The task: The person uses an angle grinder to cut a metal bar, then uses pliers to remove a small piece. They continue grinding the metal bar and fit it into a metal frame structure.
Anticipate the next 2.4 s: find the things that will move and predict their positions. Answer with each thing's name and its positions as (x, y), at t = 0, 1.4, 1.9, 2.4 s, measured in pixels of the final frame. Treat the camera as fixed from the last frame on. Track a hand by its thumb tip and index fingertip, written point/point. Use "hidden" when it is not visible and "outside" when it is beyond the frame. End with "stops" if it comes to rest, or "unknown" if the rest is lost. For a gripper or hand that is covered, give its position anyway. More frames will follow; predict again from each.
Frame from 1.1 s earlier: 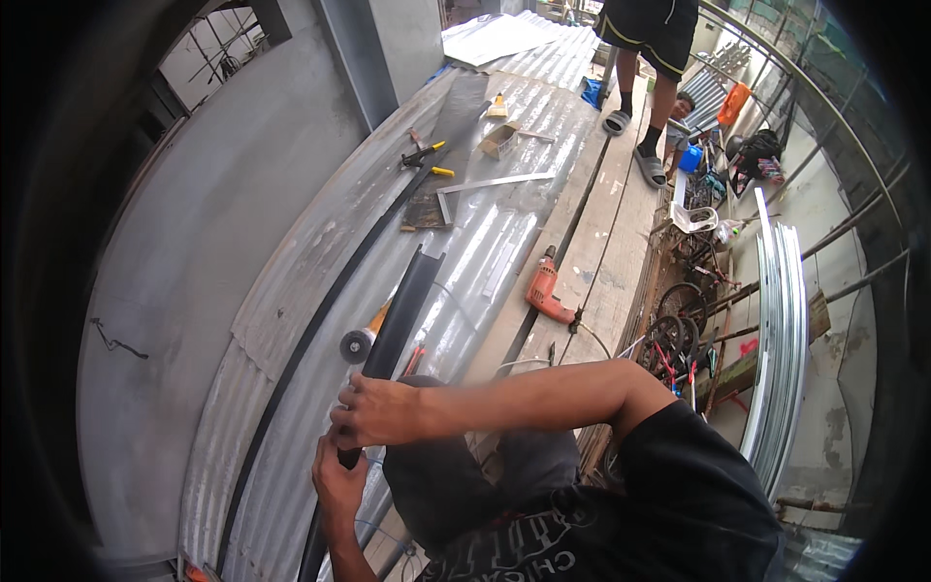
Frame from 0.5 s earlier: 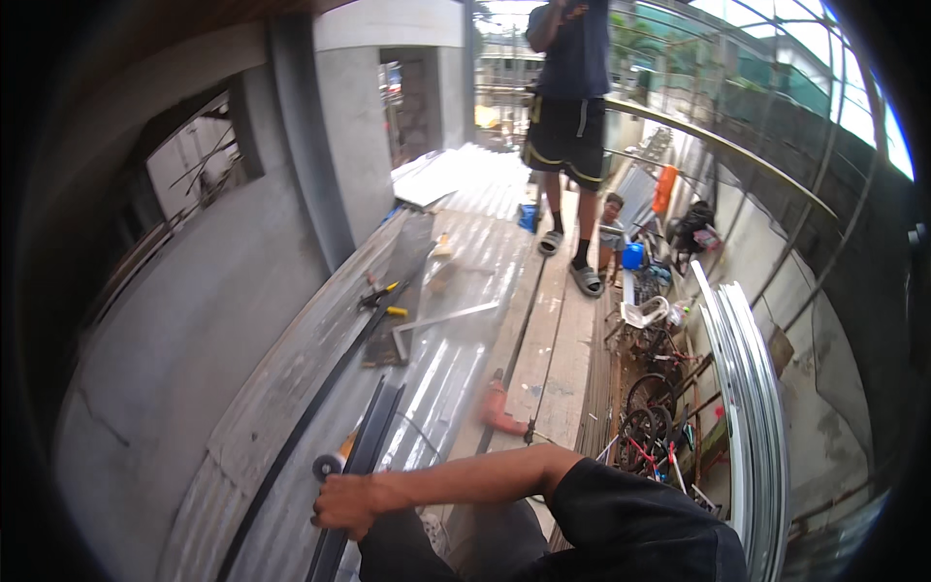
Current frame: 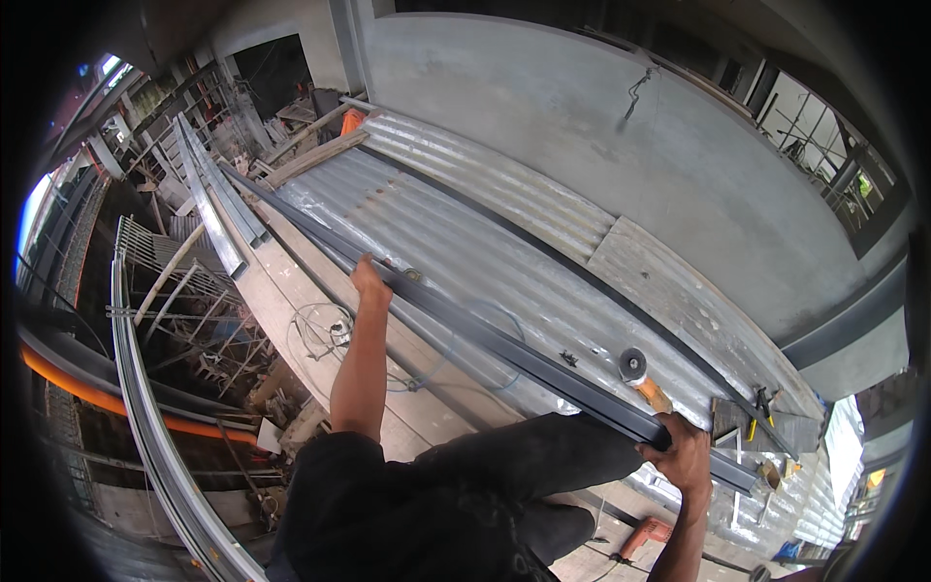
long dark metal channel bar: (487, 338) (720, 429) (748, 110) hidden
right hand: (642, 448)/(659, 418) (765, 534)/(783, 529) unknown

